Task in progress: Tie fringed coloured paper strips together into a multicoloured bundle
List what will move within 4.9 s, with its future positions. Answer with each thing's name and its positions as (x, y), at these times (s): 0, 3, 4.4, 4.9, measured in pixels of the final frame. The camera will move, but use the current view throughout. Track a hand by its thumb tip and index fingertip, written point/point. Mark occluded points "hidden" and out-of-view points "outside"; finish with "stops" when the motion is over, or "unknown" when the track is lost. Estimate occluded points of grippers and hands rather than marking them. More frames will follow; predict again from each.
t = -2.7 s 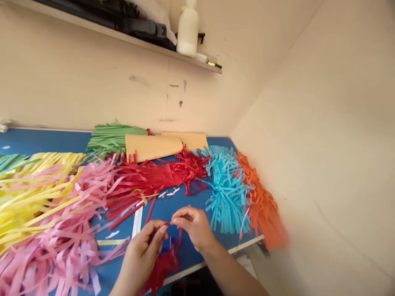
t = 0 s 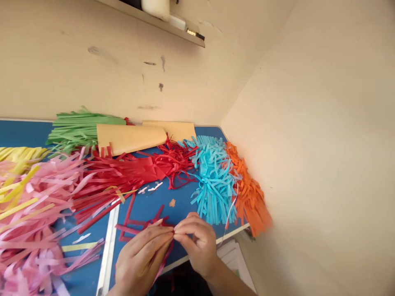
red fringed paper tassel: (159, 243) hidden (120, 289) outside
white string: (231, 210) (159, 231) hidden (234, 192)
right hand: (175, 233)/(171, 237) (165, 233)/(161, 240) unknown

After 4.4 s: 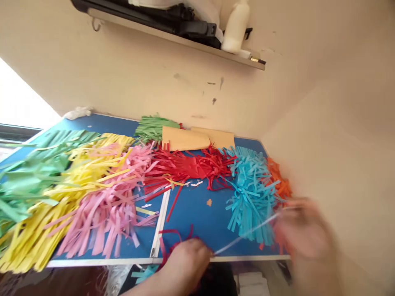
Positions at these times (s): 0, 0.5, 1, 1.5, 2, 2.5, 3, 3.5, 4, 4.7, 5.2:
red fringed paper tassel: (169, 252) (175, 264) stops
pink fringed paper sheet: (117, 189) (117, 189) (117, 189) (117, 189) (117, 189) (117, 189) (117, 189) (117, 189) (117, 189) (122, 183) (122, 179)
left hand: (203, 260)/(205, 261) (124, 178)/(125, 184) (115, 142)/(123, 149) (115, 194)/(116, 195) (90, 191)/(95, 194) (130, 179)/(131, 184) (130, 178)/(129, 185) (130, 176)/(128, 179) (128, 175)/(130, 176) (129, 176)/(131, 179) (127, 174)/(127, 178)

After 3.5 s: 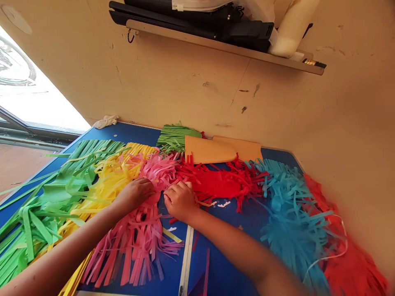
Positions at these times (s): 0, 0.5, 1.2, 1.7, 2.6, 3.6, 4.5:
pink fringed paper sheet: (148, 204) (148, 204) (149, 199) (150, 196) (146, 196) (128, 181) (221, 225)
left hand: (156, 190)/(153, 192) (154, 188)/(155, 188) (154, 189)/(155, 191) (153, 188)/(152, 191) (146, 188)/(145, 189) (97, 144)/(103, 152) (221, 248)/(226, 240)
right hand: (165, 195)/(165, 195) (164, 195)/(163, 187) (169, 184)/(167, 181) (165, 193)/(164, 192) (160, 194)/(158, 189) (142, 215)/(145, 204) (257, 269)/(255, 244)

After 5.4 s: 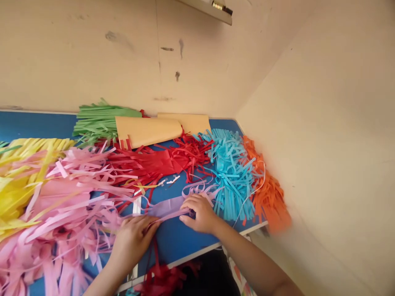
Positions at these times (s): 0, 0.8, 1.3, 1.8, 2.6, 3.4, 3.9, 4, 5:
pink fringed paper sheet: (165, 210) (168, 208) (173, 211) (174, 210) (173, 207) (172, 202) stops
left hand: (159, 221)/(159, 221) (160, 222)/(159, 223) (159, 207)/(156, 213) (162, 203)/(155, 211) (164, 216)/(167, 210) (161, 204)/(156, 207) (159, 201)/(160, 199) (159, 206)/(165, 205) (159, 208)/(156, 209)
right hand: (180, 214)/(182, 212) (182, 215)/(179, 212) (185, 204)/(189, 210) (185, 203)/(189, 209) (187, 210)/(183, 207) (183, 197)/(188, 201) (187, 192)/(188, 192) (181, 199)/(181, 199) (185, 198)/(187, 198)

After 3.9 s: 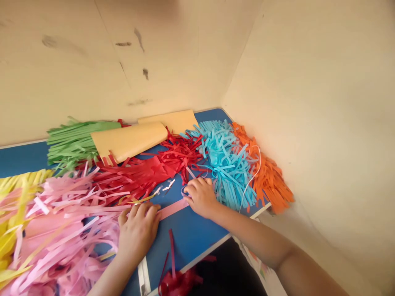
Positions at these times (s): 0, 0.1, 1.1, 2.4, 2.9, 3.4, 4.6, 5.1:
pink fringed paper sheet: (172, 209) (170, 208) (171, 208) (172, 207) (172, 207) (174, 205) hidden (139, 278)
small white twist tie: hidden hidden hidden hidden hidden (162, 191) (152, 196) (160, 225)
left hand: (157, 211)/(158, 208) (157, 216)/(164, 214) (158, 218)/(156, 219) (162, 216)/(165, 214) (160, 213)/(156, 217) (170, 208)/(173, 207) unknown
right hand: (184, 194)/(185, 193) (180, 203)/(180, 203) (184, 200)/(187, 199) (178, 201)/(180, 203) (184, 198)/(186, 198) (175, 202)/(181, 203) (154, 202)/(152, 201) (161, 220)/(161, 216)

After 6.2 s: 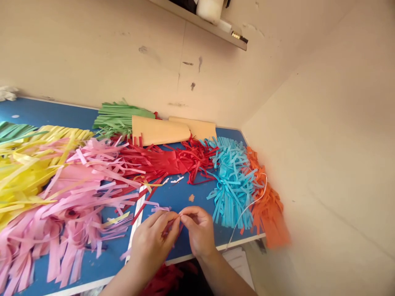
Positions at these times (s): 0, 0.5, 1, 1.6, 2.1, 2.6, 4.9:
pink fringed paper sheet: (170, 238) (166, 243) (170, 233) (183, 223) (182, 230) (181, 238) (139, 257)
white string: (256, 201) (256, 201) (256, 201) (256, 201) (249, 203) (214, 202) hidden
right hand: (181, 216)/(183, 213) (181, 218)/(179, 219) (187, 215)/(185, 216) (192, 215)/(190, 215) (267, 169)/(261, 169) (227, 197)/(225, 203) (184, 171)/(184, 169)

